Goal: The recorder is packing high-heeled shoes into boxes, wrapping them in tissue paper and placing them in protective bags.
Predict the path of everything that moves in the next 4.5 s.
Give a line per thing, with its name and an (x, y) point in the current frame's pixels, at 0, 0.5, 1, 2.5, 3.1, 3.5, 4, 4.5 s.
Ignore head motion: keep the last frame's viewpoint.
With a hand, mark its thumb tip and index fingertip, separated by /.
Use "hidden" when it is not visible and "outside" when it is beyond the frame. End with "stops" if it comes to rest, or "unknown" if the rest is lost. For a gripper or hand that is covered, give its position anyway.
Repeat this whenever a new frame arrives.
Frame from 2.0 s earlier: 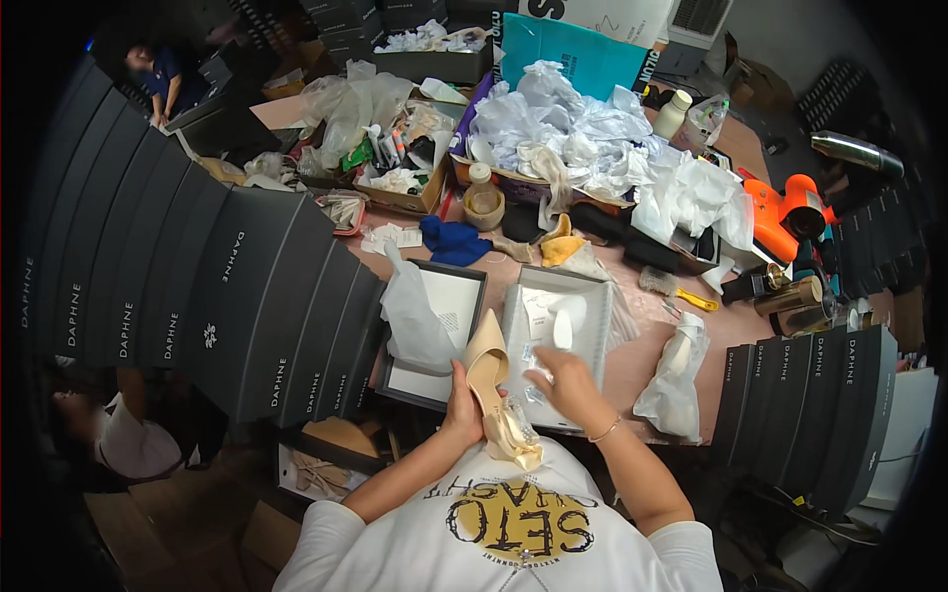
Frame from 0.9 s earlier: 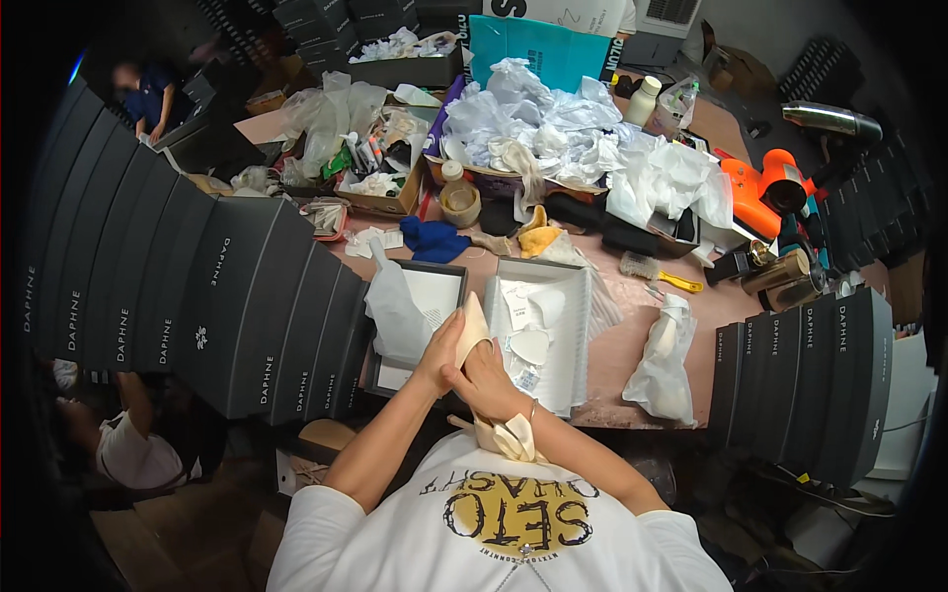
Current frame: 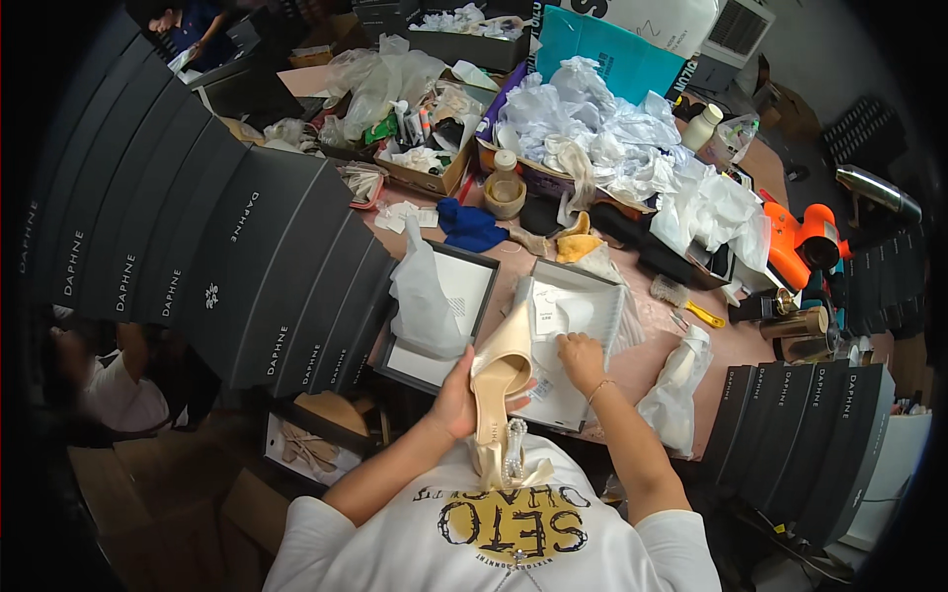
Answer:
cream high-heeled shoe: (495, 394) (505, 381) (470, 387) (517, 391) (539, 384) (470, 317) stops
cream high-heeled shoe: (677, 389) (677, 389) (677, 389) (677, 389) (677, 389) (671, 384) (528, 371) (516, 366)
white translucent shoe bag: (675, 394) (675, 394) (675, 394) (675, 394) (675, 394) (669, 385) (530, 362) (464, 372)
white toe insert: (551, 352) (502, 358) (469, 358) hidden hidden hidden hidden hidden
small crumpled tissue wad: (579, 312) (579, 312) (580, 304) (522, 355) hidden hidden hidden hidden
left hand: (467, 343)/(517, 351) (504, 378)/(501, 358) (473, 369)/(486, 371) (509, 359)/(515, 354) (523, 358)/(529, 361) (526, 364)/(524, 332) (514, 355)/(521, 348) (437, 321)/(447, 303)
right hand: (563, 353)/(560, 332) (514, 365)/(521, 360) (580, 311)/(581, 308) (526, 374)/(533, 362) (537, 358)/(565, 323) (651, 406)/(664, 399) (577, 341)/(587, 314) (536, 388)/(542, 343)

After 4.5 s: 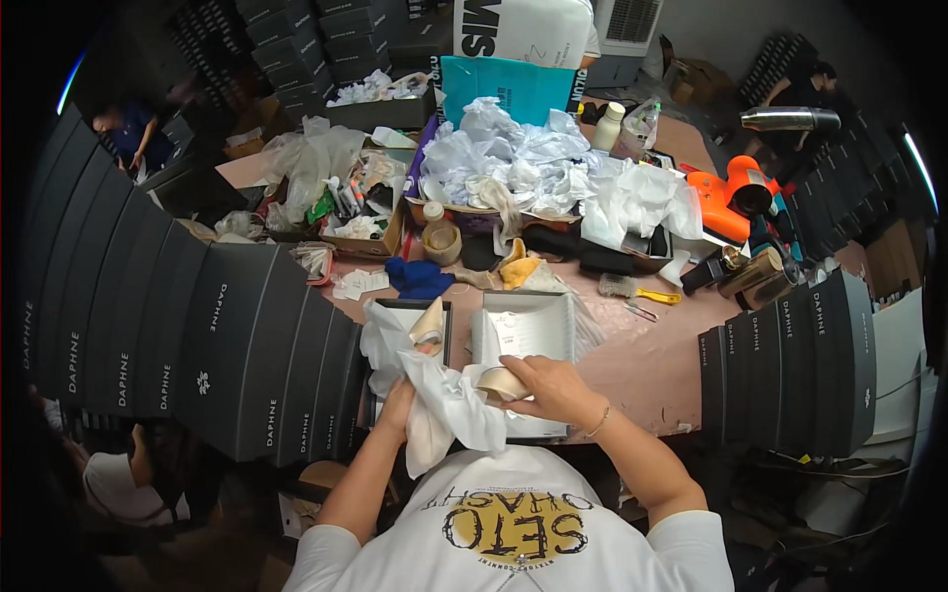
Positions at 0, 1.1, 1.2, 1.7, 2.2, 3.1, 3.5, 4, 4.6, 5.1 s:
cream high-heeled shoe: (489, 388) (496, 426) (504, 428) (483, 403) (495, 415) (487, 409) (481, 400) (489, 414) (499, 418) (494, 410)
white translucent shoe bag: (444, 406) (522, 337) stops
white toe insert: hidden hidden hidden hidden (489, 381) (529, 355) stops
left hand: (410, 365)/(416, 348) (475, 384)/(511, 399) (468, 391)/(498, 395) (449, 383)/(477, 381) (462, 385)/(490, 382) (450, 383)/(484, 382) (454, 381)/(481, 380) (455, 358)/(469, 364) (470, 356)/(484, 356) (453, 364)/(478, 359)
right hand: (514, 404)/(508, 362) (501, 397)/(507, 380) (492, 404)/(495, 392) (524, 362)/(530, 349) (489, 402)/(489, 395) (520, 374)/(527, 357) (452, 377)/(455, 379) (455, 402)/(458, 406) (475, 386)/(480, 392) (479, 376)/(473, 381)

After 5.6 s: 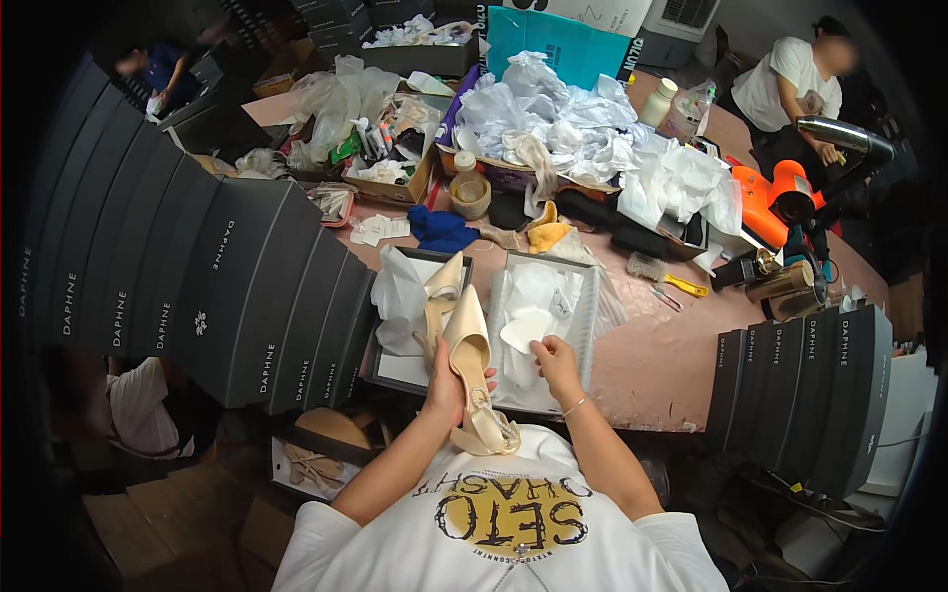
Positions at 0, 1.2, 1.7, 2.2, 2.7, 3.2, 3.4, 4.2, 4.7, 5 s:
cream high-heeled shoe: (440, 302) (440, 302) (440, 302) (440, 302) (440, 302) (442, 319) (443, 312) (503, 350) (522, 338) (534, 352)
cream high-heeled shoe: (474, 373) (508, 400) (495, 375) (525, 379) (511, 335) (524, 347) (534, 337) (560, 357) (578, 348) (637, 337)
white toe insert: (526, 332) hidden (485, 347) hidden hidden hidden hidden hidden hidden hidden
small crumpled tissue wad: (564, 303) (564, 303) (530, 347) (535, 353) hidden hidden hidden hidden hidden hidden
left hand: (436, 337)/(480, 345) (490, 355)/(518, 361) (474, 348)/(506, 360) (515, 347)/(541, 376) (498, 307)/(545, 310) (428, 343)/(443, 335) (428, 339)/(445, 330) (503, 330)/(521, 341) (518, 354)/(534, 355) (532, 382)/(539, 377)
right hand: (532, 345)/(536, 351) (494, 349)/(482, 309) (538, 361)/(545, 353) (529, 357)/(551, 318) (570, 354)/(581, 315) (530, 374)/(523, 354) (541, 366)/(532, 344) (580, 348)/(539, 358) (576, 373)/(560, 374) (634, 357)/(641, 364)

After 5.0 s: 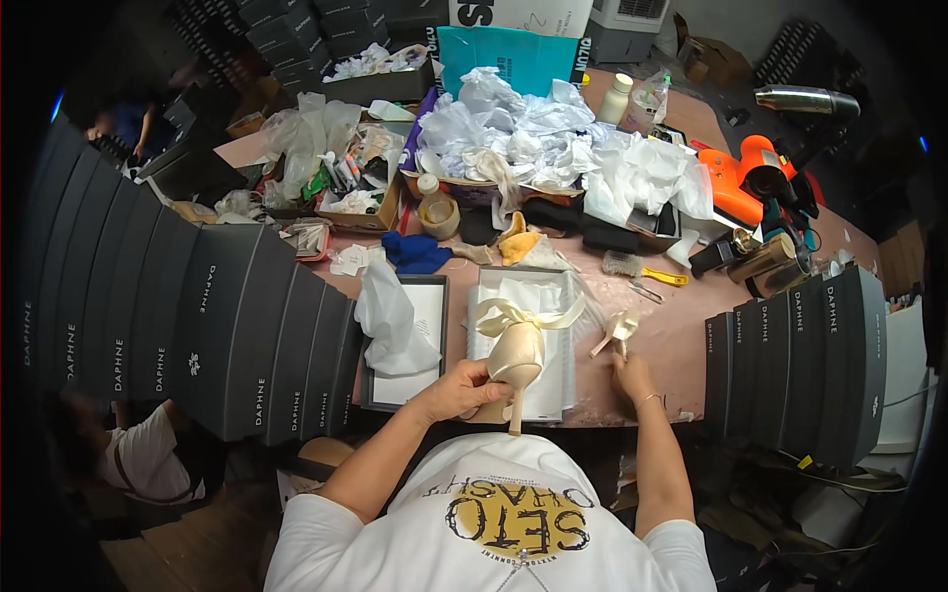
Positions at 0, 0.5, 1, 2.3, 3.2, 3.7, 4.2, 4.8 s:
cream high-heeled shoe: (512, 363) (460, 394) (489, 406) (424, 416) (482, 336) (384, 314) (632, 348) (547, 377)
cream high-heeled shoe: (619, 334) (619, 360) (619, 360) (619, 360) (619, 360) (619, 360) (619, 360) (616, 339)
white translucent shoe bag: (393, 320) (366, 301) (422, 311) (396, 349) (478, 335) (402, 330) (627, 352) (544, 383)
white translucent shoe bag: (526, 308) (526, 308) (526, 308) (526, 308) (526, 308) (526, 308) (510, 346) (507, 284)
left hand: (511, 392)/(518, 386) (424, 317)/(421, 294) (412, 320)/(418, 311) (399, 372)/(398, 359) (510, 435)/(530, 407) (398, 353)/(387, 338) (530, 298)/(528, 293) (469, 316)/(459, 312)
right hand: (618, 354)/(627, 361) (526, 446)/(504, 388) (551, 474)/(529, 402) (523, 400)/(463, 395) (478, 356)/(478, 332) (503, 384)/(492, 358) (627, 388)/(635, 367) (605, 355)/(626, 342)

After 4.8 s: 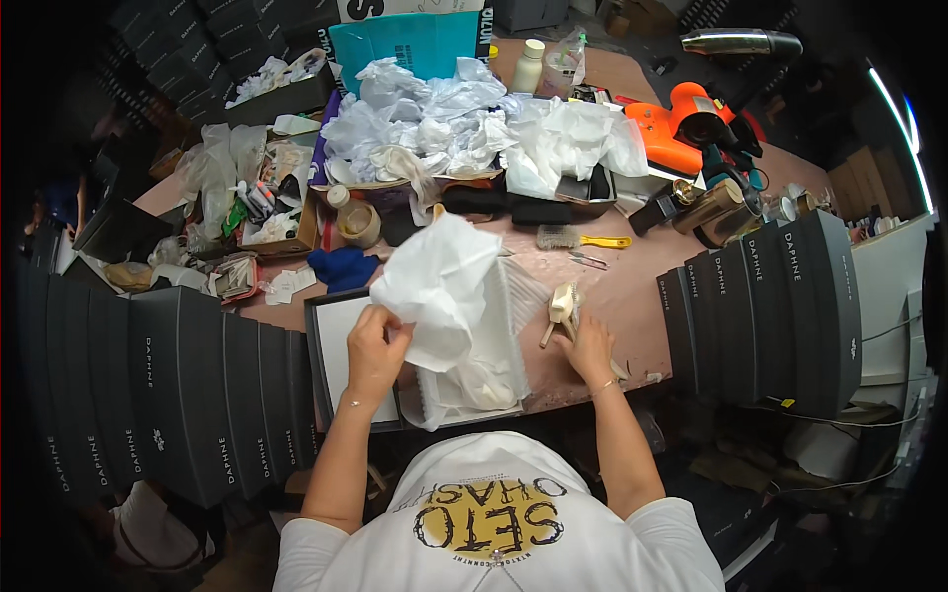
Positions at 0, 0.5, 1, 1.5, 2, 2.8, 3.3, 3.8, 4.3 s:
cream high-heeled shoe: (567, 318) (580, 328) (585, 328) (561, 359) (554, 374) (587, 369) (527, 382) (543, 339) (623, 339)
white translucent shoe bag: (437, 289) (439, 299) (463, 308) (498, 287) (486, 306) (563, 339) (512, 365) (537, 324) (623, 344)
left hand: (405, 327)/(395, 324) (406, 320)/(411, 311) (439, 321)/(446, 295) (444, 336)/(468, 301) (499, 345)/(496, 337) (555, 419)/(576, 408) (442, 291)/(455, 287) (512, 410)/(520, 376) (548, 436)/(556, 414)
right hand: (559, 335)/(579, 318) (582, 357)/(595, 325) (578, 369)/(586, 353) (613, 372)/(576, 355) (619, 378)/(578, 366) (603, 391)/(591, 361) (558, 432)/(558, 391) (533, 405)/(543, 370) (585, 369)/(595, 351)

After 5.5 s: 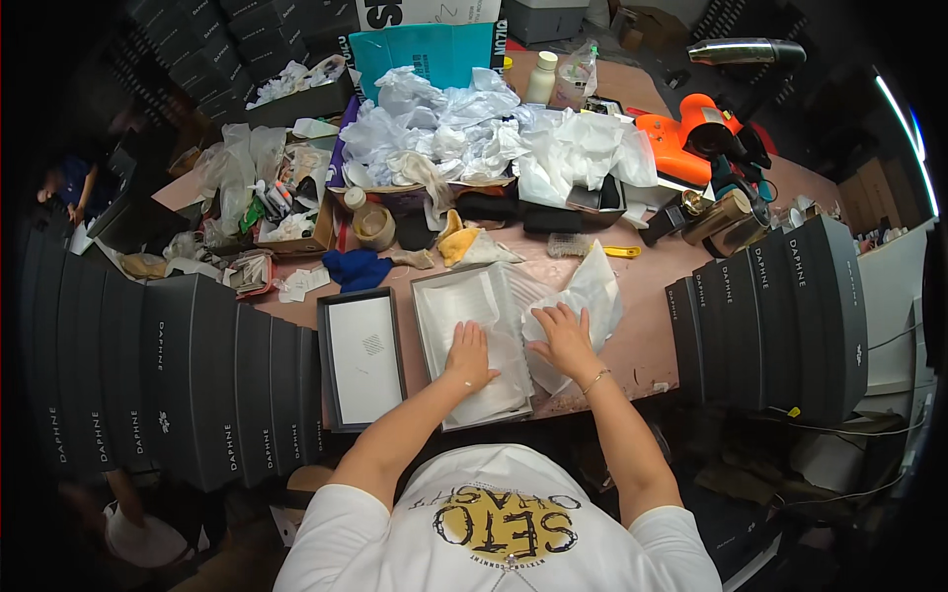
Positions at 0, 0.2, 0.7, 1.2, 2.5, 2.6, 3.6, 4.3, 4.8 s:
cream high-heeled shoe: (578, 318) (583, 318) (583, 318) (610, 332) (456, 325) (453, 324) hidden hidden hidden
white translucent shoe bag: (576, 318) (580, 317) (580, 317) (612, 329) (459, 330) (458, 329) hidden hidden hidden
dark gray shoebox lid: (363, 360) (363, 360) (363, 360) (363, 360) (363, 360) (363, 360) (352, 350) (459, 362) (470, 358)
gray shoebox with white interior: (472, 346) (472, 346) (472, 346) (472, 346) (472, 346) (472, 346) (472, 346) (459, 369) (476, 363)
white tissue liner sheet: (481, 333) (482, 334) (482, 333) (487, 329) (515, 311) (515, 312) (451, 358) hidden hidden
left hand: (497, 372)/(483, 330) (492, 386)/(470, 343) (488, 377)/(482, 350) (507, 355)/(510, 348) (485, 367)/(449, 331) (482, 367)/(444, 333) (384, 425)/(391, 418) (410, 398)/(410, 385) (428, 384)/(445, 380)
right hand: (535, 350)/(533, 305) (533, 349)/(527, 302) (539, 333)/(534, 308) (650, 289)/(642, 295) (520, 329)/(528, 334) (525, 327)/(529, 333) (469, 360)/(476, 324) (484, 375)/(494, 375) (508, 388)/(522, 354)

